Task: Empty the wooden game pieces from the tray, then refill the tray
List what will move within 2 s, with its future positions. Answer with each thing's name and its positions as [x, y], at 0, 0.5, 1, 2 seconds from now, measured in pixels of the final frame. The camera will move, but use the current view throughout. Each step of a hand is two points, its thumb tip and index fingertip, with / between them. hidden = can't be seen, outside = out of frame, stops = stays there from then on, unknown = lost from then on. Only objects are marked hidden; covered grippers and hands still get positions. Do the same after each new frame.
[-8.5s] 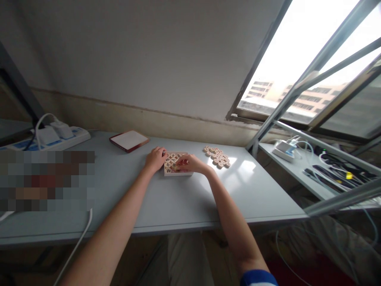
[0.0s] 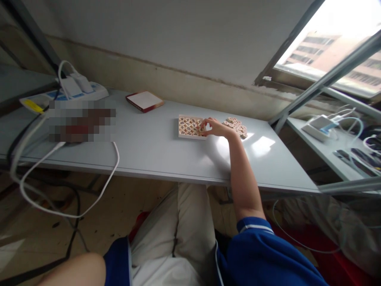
round wooden game piece: hidden hidden [227, 122] [198, 121]
right hand: [202, 134]/[201, 129] [205, 129]/[203, 123] [224, 125]/[223, 124] [196, 119]/[194, 115]

